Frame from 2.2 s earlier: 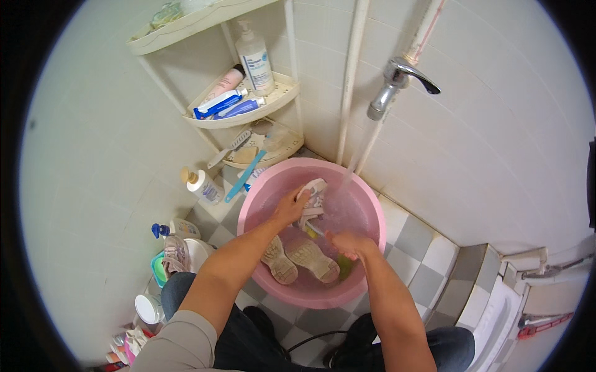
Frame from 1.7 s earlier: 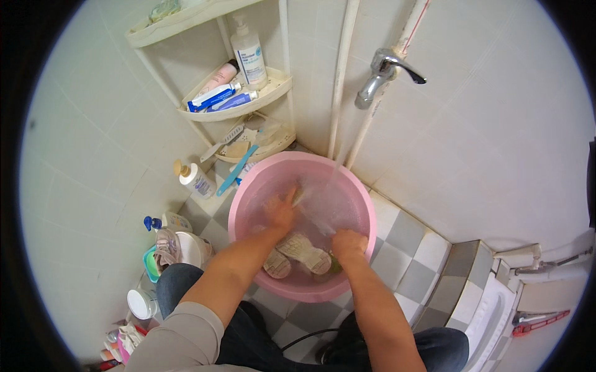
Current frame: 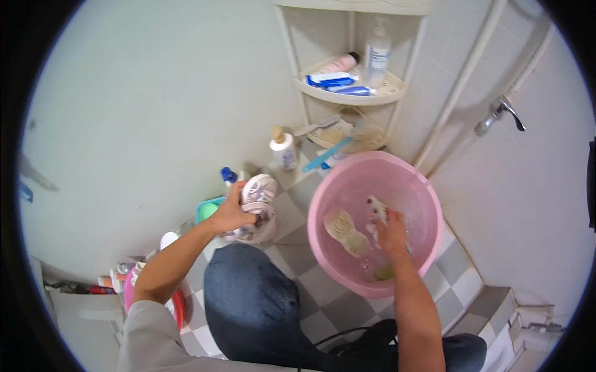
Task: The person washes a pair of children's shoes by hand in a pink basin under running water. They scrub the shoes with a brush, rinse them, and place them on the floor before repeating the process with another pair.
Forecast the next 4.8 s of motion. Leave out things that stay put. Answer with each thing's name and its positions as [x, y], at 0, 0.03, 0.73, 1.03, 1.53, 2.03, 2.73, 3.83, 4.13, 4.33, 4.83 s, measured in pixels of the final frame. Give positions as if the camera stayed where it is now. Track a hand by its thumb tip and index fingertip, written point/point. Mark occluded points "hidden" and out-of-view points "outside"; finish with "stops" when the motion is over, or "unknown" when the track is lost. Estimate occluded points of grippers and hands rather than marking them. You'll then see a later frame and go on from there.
pink and white child's sneaker: [255, 197] [256, 201] [234, 202] stops
pink and white child's sandal: [378, 214] [377, 215] [395, 214] [388, 207] [388, 221] [382, 213] [387, 223] [376, 199] [364, 221] [370, 216] [360, 221]
pink and white child's sandal: [346, 232] [346, 232] [346, 232] [346, 232] [350, 213] [383, 192] [375, 201] [369, 196] [357, 194] [361, 191] [352, 210]
green insoles: [382, 272] [382, 272] [382, 272] [382, 272] [382, 272] [382, 272] [382, 272] [371, 261] [380, 258] [386, 258] [442, 204]
left hand: [257, 212]/[253, 182] [255, 214]/[251, 185] [241, 217]/[241, 196] [307, 202]/[308, 195] [350, 234]/[337, 215] [371, 188]/[374, 183] [366, 212]/[357, 204] [359, 188]/[365, 187] [348, 211]/[355, 203] [353, 217]/[360, 207] [355, 220]/[361, 215]
right hand: [379, 222]/[388, 208] [377, 224]/[386, 210] [403, 212]/[388, 212] [393, 207]/[394, 203] [374, 235]/[391, 222] [388, 213]/[377, 211] [388, 222]/[391, 225] [356, 255]/[359, 248] [369, 246]/[373, 243] [376, 249]/[383, 246] [429, 213]/[435, 202]

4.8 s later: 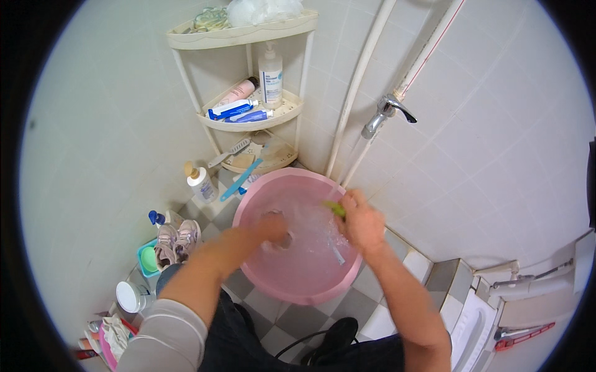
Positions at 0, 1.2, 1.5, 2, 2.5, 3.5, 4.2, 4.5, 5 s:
pink and white child's sandal: [287, 236] [277, 181] [278, 172] [294, 199] [313, 183] [316, 180] [299, 176] [247, 162] [139, 237]
pink and white child's sandal: [274, 228] [239, 161] [239, 163] [268, 196] [284, 188] [295, 184] [270, 160] [224, 154] [126, 231]
yellow sponge brush with white handle: [334, 247] [334, 247] [334, 247] [334, 247] [334, 247] [334, 247] [334, 247] [338, 231] [341, 230]
green insoles: [338, 210] [387, 126] [328, 181] [333, 226] [340, 210] [303, 190] [338, 243] [325, 245] [342, 239]
left hand: [282, 236]/[287, 230] [249, 158]/[270, 156] [248, 161]/[263, 157] [278, 193]/[285, 188] [299, 192]/[303, 188] [310, 191]/[314, 188] [285, 181]/[287, 169] [222, 167]/[232, 163] [116, 259]/[122, 237]
right hand: [343, 216]/[347, 205] [383, 95]/[385, 97] [337, 187]/[347, 173] [343, 198]/[344, 207] [362, 178]/[359, 189] [338, 176]/[323, 201] [333, 232]/[346, 228] [320, 250]/[332, 238] [341, 236]/[350, 219]

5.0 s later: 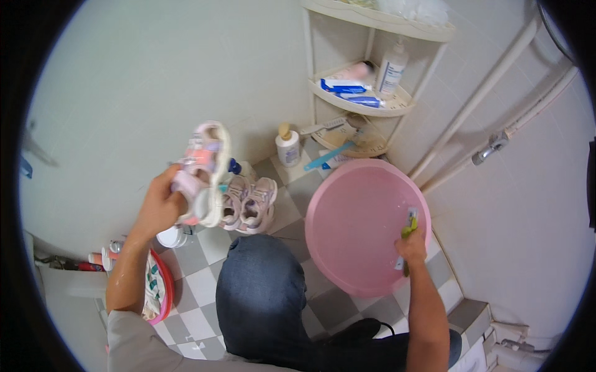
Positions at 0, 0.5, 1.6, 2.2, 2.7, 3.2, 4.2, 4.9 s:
pink and white child's sandal: [212, 181] [181, 180] outside outside outside outside outside outside
pink and white child's sandal: [201, 172] [151, 179] outside outside outside outside outside outside
yellow sponge brush with white handle: [407, 236] [429, 218] [432, 265] [433, 263] [418, 258] [393, 266] [291, 339] outside
green insoles: [409, 245] [437, 242] [428, 287] [430, 290] [425, 285] [411, 289] [333, 324] outside
large light pink basin: [368, 228] [366, 230] [361, 254] [360, 264] [347, 268] [328, 276] [248, 301] [183, 327]
left hand: [178, 197]/[192, 176] [145, 197]/[145, 182] unknown
right hand: [401, 241]/[414, 227] [424, 234]/[428, 225] [415, 280]/[418, 270] [415, 285]/[418, 273] [405, 283]/[411, 266] [390, 287]/[393, 277] [319, 333]/[312, 326] [264, 363]/[258, 363]

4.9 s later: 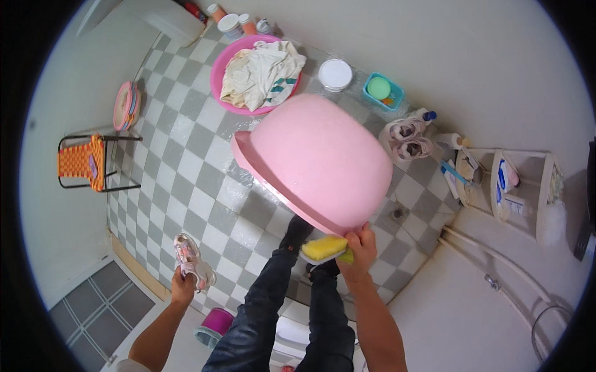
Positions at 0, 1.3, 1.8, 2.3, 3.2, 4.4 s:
pink and white child's sandal: [199, 268] [416, 224] stops
pink and white child's sandal: [187, 259] [403, 214] stops
yellow sponge brush with white handle: [326, 250] [433, 279] [420, 238] [401, 223] [404, 212] [404, 212]
green insoles: [345, 255] [422, 287] [405, 265] [388, 240] [400, 228] [400, 228]
large light pink basin: [314, 165] [426, 218] stops
left hand: [189, 273]/[191, 268] [387, 240]/[392, 233] [399, 256]/[392, 256] [387, 234]/[380, 230] [357, 194]/[357, 192] [379, 140]/[390, 132]
right hand: [342, 238]/[346, 237] [420, 277]/[422, 278] [409, 248]/[403, 247] [492, 292]/[482, 294] [453, 300]/[459, 299] [406, 247]/[409, 242]

